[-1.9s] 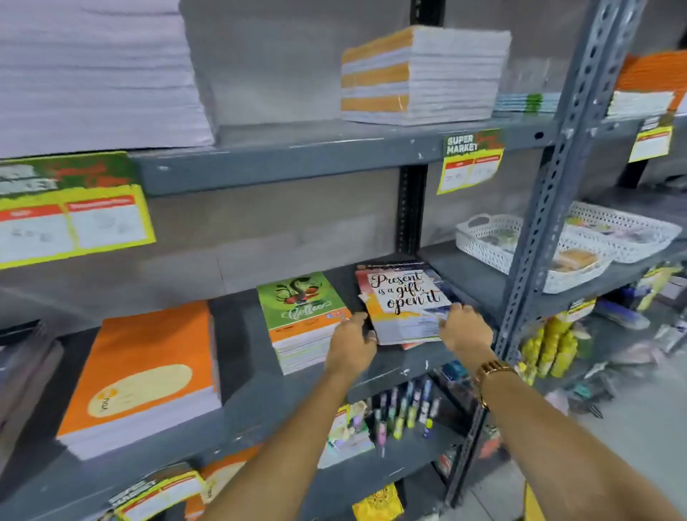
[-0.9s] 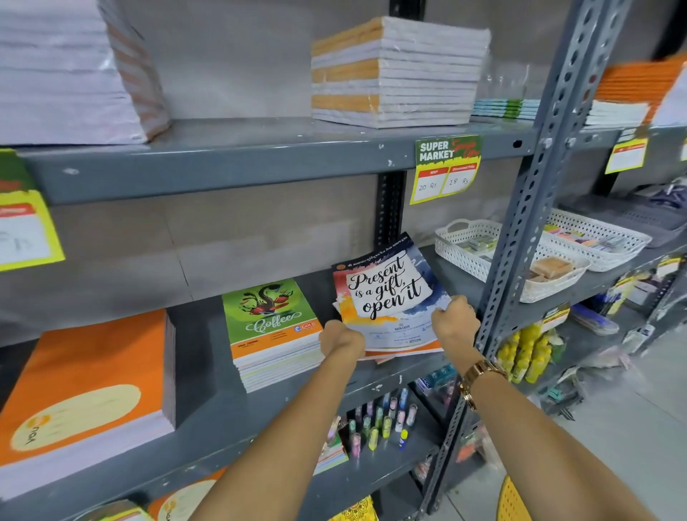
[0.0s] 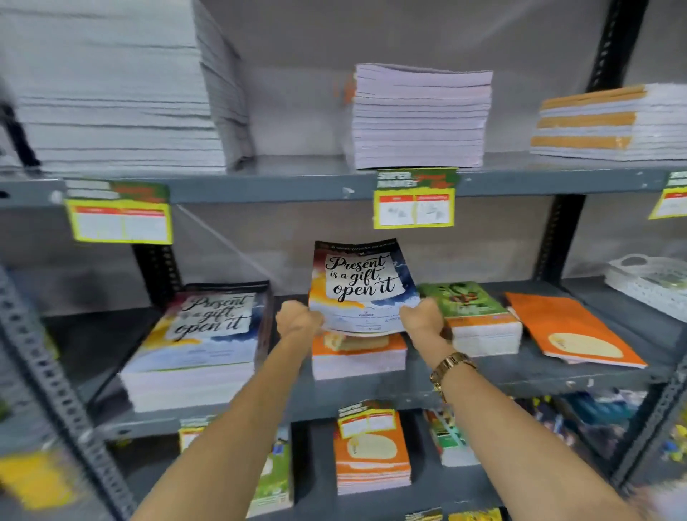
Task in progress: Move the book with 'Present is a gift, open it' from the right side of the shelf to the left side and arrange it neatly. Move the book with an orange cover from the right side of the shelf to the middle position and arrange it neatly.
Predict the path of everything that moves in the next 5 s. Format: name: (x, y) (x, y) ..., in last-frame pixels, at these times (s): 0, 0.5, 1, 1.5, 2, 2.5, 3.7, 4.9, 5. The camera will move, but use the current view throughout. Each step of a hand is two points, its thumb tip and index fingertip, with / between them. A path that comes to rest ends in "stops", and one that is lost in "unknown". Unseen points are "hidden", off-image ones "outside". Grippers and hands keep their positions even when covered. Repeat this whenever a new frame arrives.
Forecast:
"Present is a gift, open it" book: (362, 288) (234, 309) (217, 322) (208, 323) stops
orange-cover notebook: (572, 329) (572, 329) (572, 329) (572, 329) (572, 329) (575, 320) (452, 282) (353, 314) (353, 316)
left hand: (317, 318)/(314, 321) (153, 352)/(159, 351) (129, 364)/(133, 365) (226, 315)/(228, 310) (418, 293)/(417, 288) (547, 326)/(540, 334) (426, 309)/(431, 310) (332, 330)/(320, 339) (335, 330)/(320, 329)
right hand: (405, 310)/(414, 312) (267, 340)/(266, 332) (236, 345)/(255, 339) (310, 309)/(315, 296) (499, 323)/(499, 312) (602, 341)/(618, 340) (486, 302)/(496, 299) (386, 332)/(397, 330) (397, 327)/(407, 324)

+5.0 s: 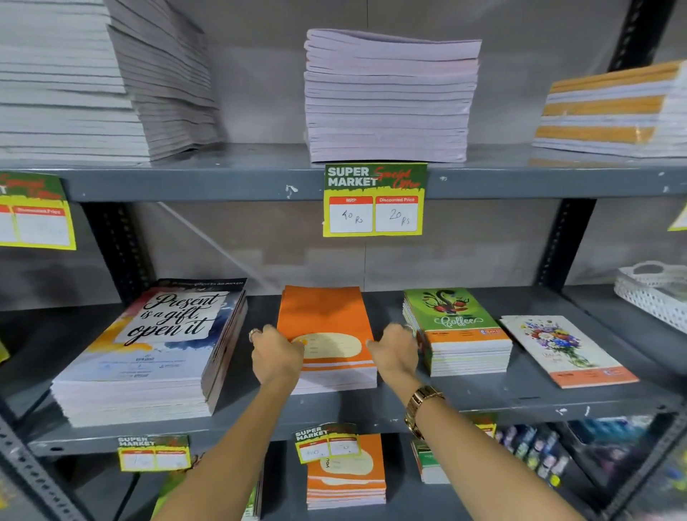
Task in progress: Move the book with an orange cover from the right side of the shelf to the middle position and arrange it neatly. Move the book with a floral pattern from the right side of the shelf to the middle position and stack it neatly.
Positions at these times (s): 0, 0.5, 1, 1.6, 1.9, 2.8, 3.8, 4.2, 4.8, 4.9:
floral-cover notebook: (565, 349) (565, 349) (561, 349) (557, 351) (565, 348) (456, 308) (456, 313) stops
floral-cover notebook: hidden hidden hidden hidden hidden (581, 345) (572, 345) (571, 345) (565, 300) (544, 288)
left hand: (298, 344)/(283, 341) (432, 333)/(430, 324) (548, 360)/(553, 369) (538, 375)/(534, 374) (543, 389)/(530, 370) (473, 401)/(481, 380) (529, 400)/(524, 374) (542, 399)/(536, 372) (531, 408)/(530, 379) (524, 408)/(525, 380)
right hand: (371, 340)/(383, 336) (507, 328)/(507, 315) (594, 361)/(624, 361) (587, 366)/(622, 371) (611, 360)/(617, 365) (507, 314)/(500, 320) (583, 359)/(617, 360) (585, 373)/(618, 369) (616, 311)/(611, 315) (595, 301)/(586, 305)

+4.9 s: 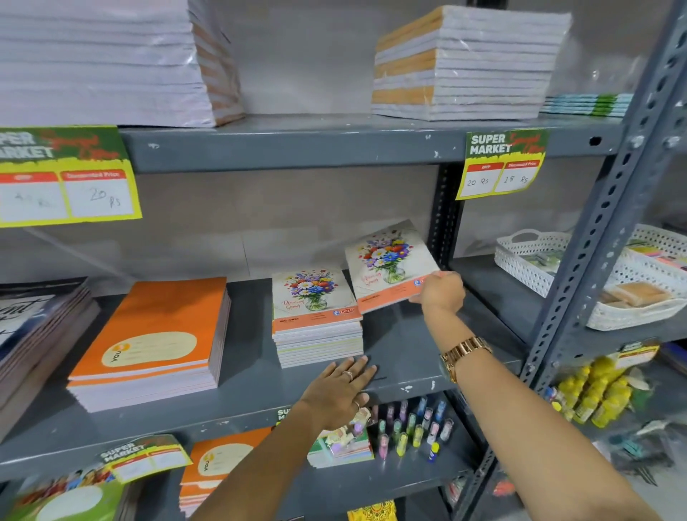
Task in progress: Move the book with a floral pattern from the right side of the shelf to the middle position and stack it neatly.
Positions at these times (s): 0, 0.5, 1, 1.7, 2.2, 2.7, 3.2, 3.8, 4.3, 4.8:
floral-cover notebook: (391, 265) (312, 295) stops
left hand: (366, 391)/(375, 361) (321, 402)/(331, 370) (285, 356)/(287, 346) (280, 341)/(277, 313) (274, 333)/(277, 318) (277, 337)/(276, 318) (289, 328)/(280, 298) (280, 334)/(290, 302) (287, 339)/(267, 303) (183, 364)/(164, 325)
right hand: (437, 275)/(433, 279) (350, 303)/(350, 307) (359, 286)/(366, 292) (365, 315)/(349, 315) (362, 322)/(350, 316) (357, 323)/(351, 309) (350, 316)/(350, 288) (349, 354)/(343, 328) (333, 318)/(333, 289) (247, 355)/(259, 342)

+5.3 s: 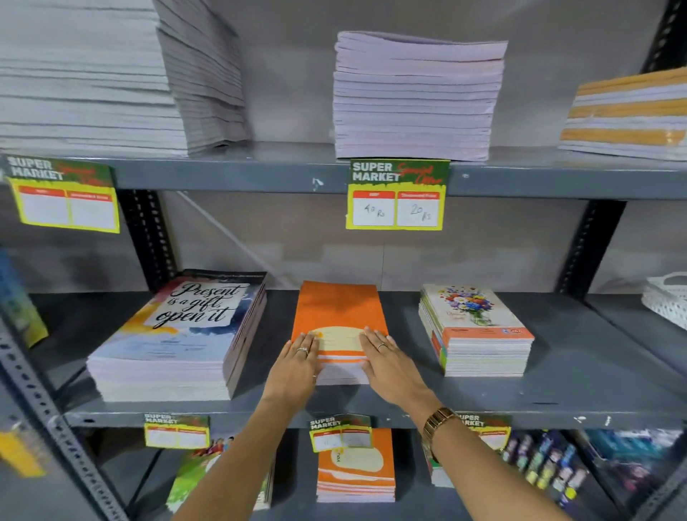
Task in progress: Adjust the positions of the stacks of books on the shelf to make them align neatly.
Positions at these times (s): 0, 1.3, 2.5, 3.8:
left hand: (320, 360)/(316, 328) (307, 363)/(299, 325) (132, 361)/(139, 352) (139, 361)/(139, 349)
right hand: (360, 355)/(360, 325) (358, 367)/(352, 326) (190, 353)/(189, 328) (167, 359)/(186, 333)

